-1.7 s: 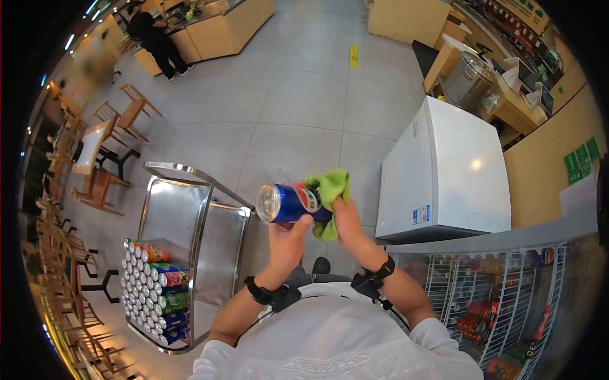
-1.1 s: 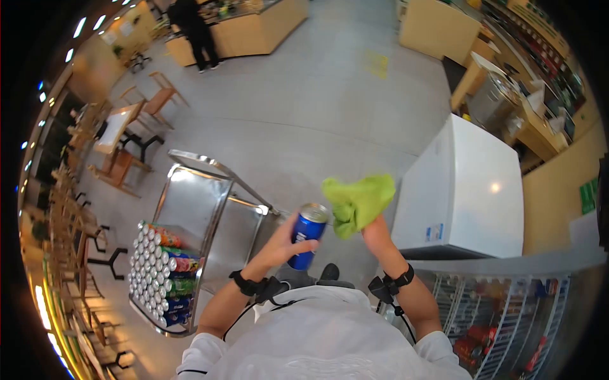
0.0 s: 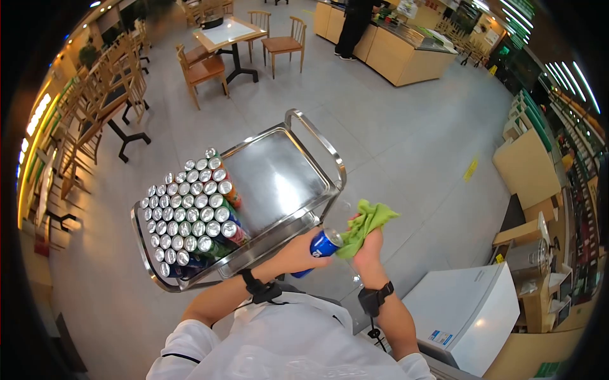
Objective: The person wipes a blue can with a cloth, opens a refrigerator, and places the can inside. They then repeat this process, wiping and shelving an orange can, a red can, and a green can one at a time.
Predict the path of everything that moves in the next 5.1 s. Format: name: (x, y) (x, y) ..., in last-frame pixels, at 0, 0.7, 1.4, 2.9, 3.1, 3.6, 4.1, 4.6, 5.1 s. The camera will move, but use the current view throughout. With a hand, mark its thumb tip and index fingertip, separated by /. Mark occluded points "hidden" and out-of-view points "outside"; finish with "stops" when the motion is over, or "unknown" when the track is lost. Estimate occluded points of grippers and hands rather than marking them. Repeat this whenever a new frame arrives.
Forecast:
blue Pepsi can: (321, 247) (269, 219) (374, 277) (464, 276) (465, 287) (462, 309) outside outside outside
green cloth: (365, 225) (274, 183) stops
left hand: (329, 262)/(328, 233) (262, 197)/(277, 204) (389, 265)/(388, 273) (480, 273)/(473, 279) (481, 285)/(474, 291) (473, 312)/(470, 315) outside outside (487, 364)/(485, 364)
right hand: (373, 215)/(360, 210) (317, 230)/(324, 225) (436, 365)/(445, 363) (397, 328)/(390, 338) (355, 337)/(341, 343) (309, 355)/(300, 353) outside outside outside

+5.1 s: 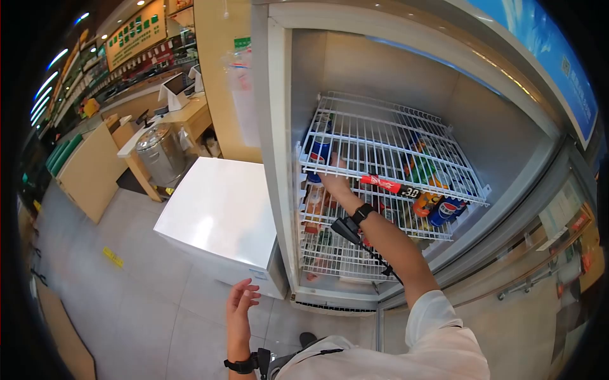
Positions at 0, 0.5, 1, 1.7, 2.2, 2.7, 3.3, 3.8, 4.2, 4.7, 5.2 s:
glass refrigerator door: (509, 280) (509, 280) (509, 280) (522, 296) (502, 284) (391, 195) (362, 203) hidden hidden hidden hidden
left hand: (247, 290)/(250, 280) (259, 297)/(262, 288) (258, 342)/(264, 334) (265, 379)/(273, 375) outside (272, 271)/(280, 255) (264, 260)/(248, 244) outside unknown
right hand: (318, 164)/(326, 155) (309, 168)/(329, 147) (402, 296)/(411, 281) outside outside (333, 350)/(325, 345) (325, 322)/(320, 321) (274, 378)/(268, 377) outside outside outside

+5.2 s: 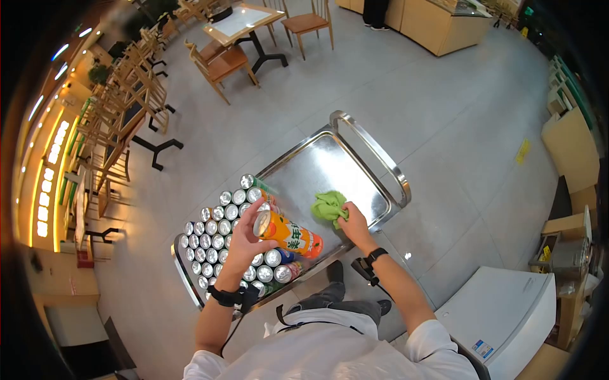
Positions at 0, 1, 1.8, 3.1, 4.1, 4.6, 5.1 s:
green cloth: (330, 206) (475, 313) (482, 355) (439, 308) (409, 319) (449, 320) (459, 325)
orange soda can: (287, 235) (431, 326) (480, 307) (450, 275) (441, 284) (464, 278) (479, 286)
left hand: (280, 244)/(267, 203) (481, 334)/(488, 321) (518, 340)/(529, 339) (484, 260)/(491, 278) (485, 270)/(487, 287) (489, 283)/(490, 300) (501, 323)/(500, 301)
right hand: (341, 220)/(343, 211) (488, 352)/(511, 338) outside/(517, 364) (471, 310)/(464, 292) (461, 334)/(455, 305) (468, 337)/(494, 308) (480, 335)/(506, 321)

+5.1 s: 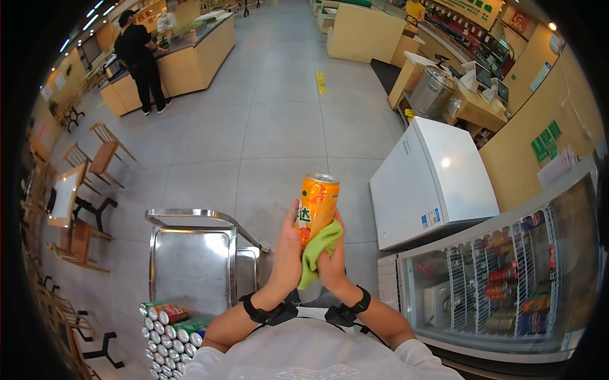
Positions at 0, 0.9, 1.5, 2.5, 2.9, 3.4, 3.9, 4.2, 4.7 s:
green cloth: (319, 250) (329, 242) (320, 258) (336, 199) (310, 248) (312, 237) (321, 226) (321, 258) (328, 208)
orange soda can: (316, 209) (321, 214) (324, 232) (301, 255) (290, 264) (296, 265) (304, 263) (297, 282) (287, 262)
left hand: (288, 222)/(297, 205) (316, 241)/(304, 207) (325, 260)/(305, 218) (295, 284)/(307, 247) (293, 285)/(292, 250) (300, 289)/(294, 254) (307, 284)/(299, 247) (302, 304)/(299, 265) (293, 271)/(289, 236)
right hand: (310, 243)/(329, 206) (326, 231)/(359, 192) (307, 258)/(362, 197) (353, 189)/(354, 161) (307, 255)/(289, 214) (313, 256)/(291, 222) (326, 239)/(308, 211) (324, 264)/(296, 242) (364, 183)/(340, 171)

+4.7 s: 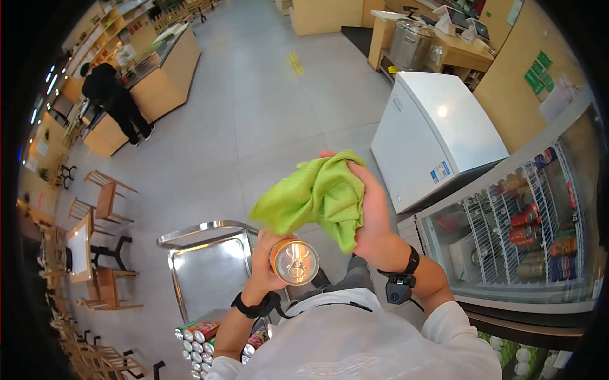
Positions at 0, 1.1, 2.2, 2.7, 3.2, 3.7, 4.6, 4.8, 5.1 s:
green cloth: (316, 198) (348, 183) (312, 189) (353, 145) (322, 180) (315, 242) (223, 280) stops
orange soda can: (293, 260) (266, 224) (259, 201) (290, 182) (307, 214) (288, 267) (205, 316) (204, 291) (263, 231)
left hand: (303, 267)/(288, 233) (271, 246)/(292, 219) (258, 206)/(281, 186) (273, 188)/(293, 164) (341, 196)/(275, 202) (322, 267)/(289, 254) (211, 324)/(210, 305) (207, 303)/(210, 279) (260, 245)/(266, 222)
right hand: (349, 161)/(320, 154) (366, 157)/(349, 152) (313, 216)/(316, 192) (396, 112)/(371, 100) (324, 154)/(306, 162) (289, 250)/(293, 266) (262, 272)/(253, 258) (317, 249)/(315, 240) (397, 242)/(399, 237)

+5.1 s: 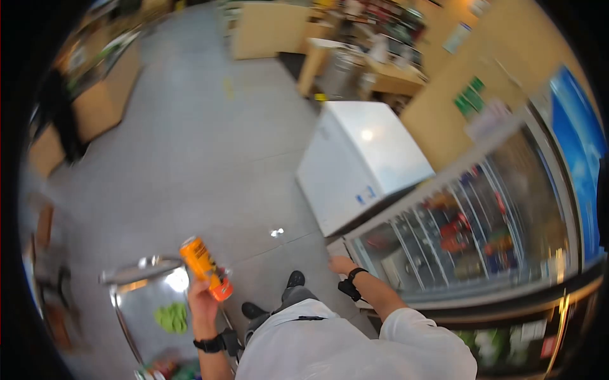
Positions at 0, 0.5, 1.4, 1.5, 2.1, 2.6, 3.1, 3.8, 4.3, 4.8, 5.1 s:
orange soda can: (207, 269) (299, 214) (329, 143) (330, 143) (366, 166) (426, 192) (475, 201) (468, 176) stops
glass refrigerator door: (457, 223) (492, 202) (470, 201) (473, 227) (460, 374) stops
left hand: (207, 283)/(208, 259) (293, 218)/(301, 213) (329, 130)/(336, 143) (331, 132)/(337, 143) (371, 154)/(376, 170) (433, 194)/(434, 185) (449, 189)/(449, 188) (414, 186)/(414, 186) (408, 191)/(406, 191) (398, 196)/(396, 197) (375, 198)/(375, 202)
right hand: (330, 265)/(331, 261) (394, 211)/(397, 203) (375, 214)/(380, 212) (353, 239)/(355, 239) (321, 264)/(322, 271) (419, 197)/(432, 198) (479, 199)/(479, 201) (465, 180)/(469, 183) (467, 177)/(467, 184) (473, 195)/(482, 194) (364, 268)/(365, 268)

